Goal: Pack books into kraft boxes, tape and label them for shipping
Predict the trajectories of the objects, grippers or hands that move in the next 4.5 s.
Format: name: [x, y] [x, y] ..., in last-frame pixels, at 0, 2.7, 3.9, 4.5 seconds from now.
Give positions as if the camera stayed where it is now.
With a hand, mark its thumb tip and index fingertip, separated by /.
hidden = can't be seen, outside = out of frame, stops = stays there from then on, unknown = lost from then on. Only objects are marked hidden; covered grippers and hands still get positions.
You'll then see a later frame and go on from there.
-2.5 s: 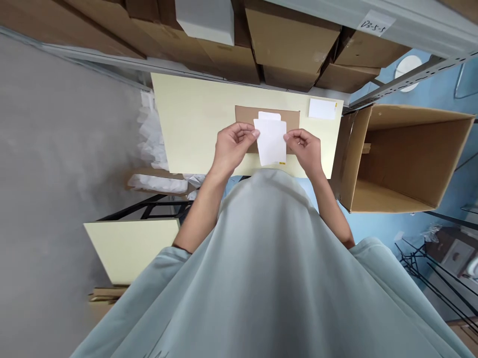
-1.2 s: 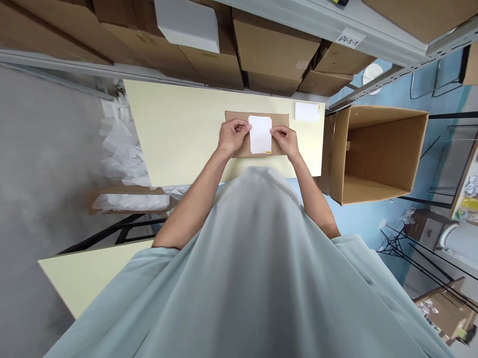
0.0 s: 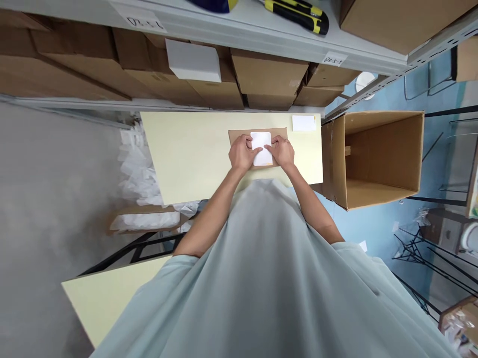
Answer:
white shipping label: [261, 148] hidden [360, 144] [339, 137]
taped kraft box: [258, 147] [300, 180] [362, 150] [339, 143]
left hand: [259, 149]/[253, 143] [300, 179]/[288, 177] [357, 158]/[351, 154] [335, 149]/[331, 145]

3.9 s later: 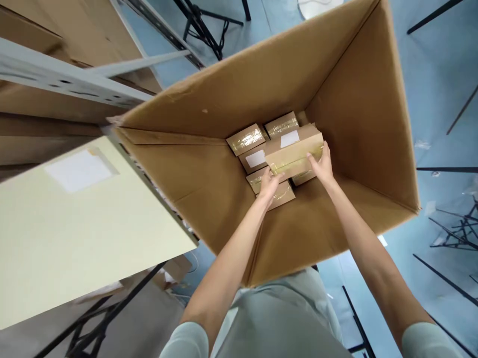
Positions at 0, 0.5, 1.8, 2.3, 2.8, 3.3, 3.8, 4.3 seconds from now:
white shipping label: [290, 139] [275, 124] [277, 131] hidden hidden hidden hidden hidden
taped kraft box: [294, 153] [279, 135] [282, 140] [275, 138] [264, 135] hidden hidden hidden
left hand: [285, 174]/[279, 164] [268, 150]/[264, 143] [276, 154]/[272, 148] unknown
right hand: [306, 151]/[321, 137] [283, 130]/[286, 124] [294, 136]/[296, 130] unknown

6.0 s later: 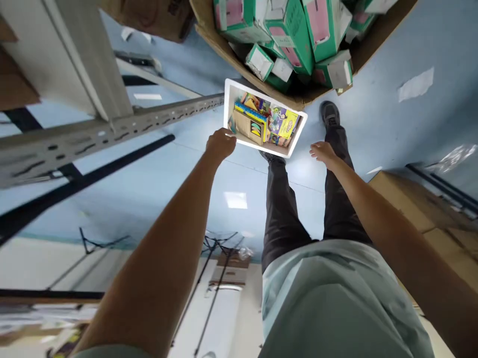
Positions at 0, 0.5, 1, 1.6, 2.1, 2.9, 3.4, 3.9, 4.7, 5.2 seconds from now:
white foam box of books: [264, 120] [251, 117] [273, 152] [347, 190] outside hidden hidden hidden hidden hidden
right hand: [308, 147]/[307, 148] [285, 138]/[289, 142] [309, 157]/[309, 157] [384, 205]/[377, 207] outside unknown

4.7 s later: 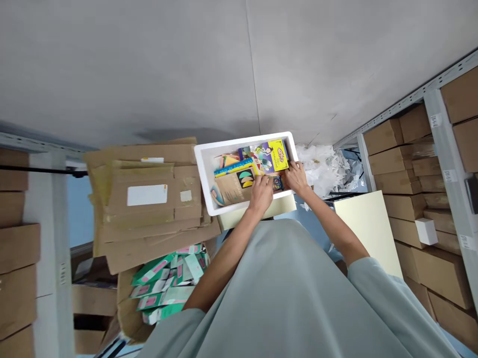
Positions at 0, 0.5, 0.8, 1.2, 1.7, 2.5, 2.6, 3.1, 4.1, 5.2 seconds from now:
small pink book: [279, 183] [279, 178] [285, 189] [340, 254] [394, 291] [430, 270] [426, 272] [425, 274] [432, 267] [399, 278]
left hand: [270, 185]/[275, 178] [259, 209]/[266, 200] [260, 228]/[262, 214] [343, 278]/[338, 268] [426, 317]/[405, 296] [450, 296]/[437, 284] [448, 295]/[438, 284] [450, 284]/[427, 272] [443, 265]/[428, 253] [408, 279]/[392, 264]
right hand: [287, 172]/[285, 173] [292, 183]/[288, 182] [297, 208]/[292, 207] [363, 284]/[375, 273] [420, 326]/[412, 311] [440, 285]/[436, 278] [444, 284]/[436, 276] [460, 299]/[436, 283] [463, 286]/[441, 271] [405, 288]/[393, 281]

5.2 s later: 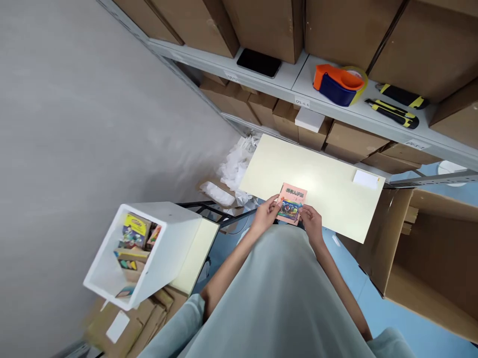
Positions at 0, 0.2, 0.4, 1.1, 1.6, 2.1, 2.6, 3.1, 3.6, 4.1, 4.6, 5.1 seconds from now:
small pink book: [291, 204] [291, 201] [286, 196] [257, 169] [269, 154] stops
white foam wrapping sheet: hidden hidden hidden hidden hidden [255, 162] [255, 162] [247, 162] [238, 161] [185, 151] [238, 163] [306, 183]
left hand: [284, 202]/[283, 196] [284, 205]/[282, 193] [276, 207]/[277, 190] [243, 173]/[247, 164] [256, 162]/[260, 156] [227, 175]/[230, 174] [248, 175]/[251, 174] [257, 176]/[259, 175] [248, 173]/[250, 172] [213, 164]/[221, 164] [238, 166]/[247, 165] [301, 181]/[301, 179]
right hand: [299, 208]/[299, 207] [297, 209]/[299, 204] [289, 206]/[292, 198] [246, 177]/[261, 171] [266, 159]/[276, 159] [234, 158]/[235, 158] [262, 164]/[264, 162] unknown

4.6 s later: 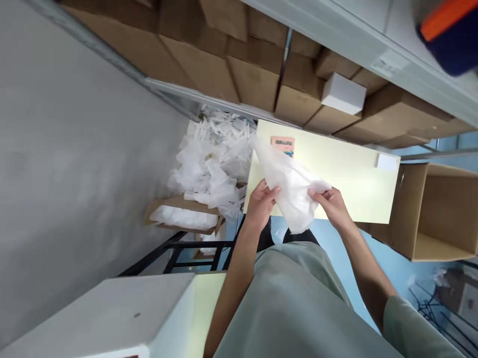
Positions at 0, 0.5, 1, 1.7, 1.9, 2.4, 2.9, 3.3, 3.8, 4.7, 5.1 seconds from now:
small pink book: [282, 151] [282, 151] [282, 151] [282, 151] [282, 151] [282, 151] [282, 151] [282, 151] [282, 153] [331, 173] [335, 172]
white foam wrapping sheet: [290, 186] [338, 181] [347, 180] [329, 184] [325, 184] [335, 179] [337, 176] [333, 178] [336, 180] [336, 180] [332, 178]
left hand: [280, 187]/[279, 177] [334, 178]/[330, 176] [343, 180]/[338, 174] [322, 182]/[320, 185] [315, 183]/[314, 186] [338, 194]/[335, 199] [351, 184]/[340, 174] [341, 189]/[331, 167] [280, 163]/[272, 154] [323, 175]/[322, 176] [340, 178]/[340, 176]
right hand: [308, 190]/[307, 190] [352, 192]/[350, 192] [365, 191]/[360, 192] [341, 186]/[338, 184] [341, 172]/[340, 169] [339, 158]/[329, 153] [344, 179]/[345, 167] [345, 182]/[350, 171] [295, 167]/[289, 160] [340, 181]/[335, 180] [355, 187]/[356, 190]

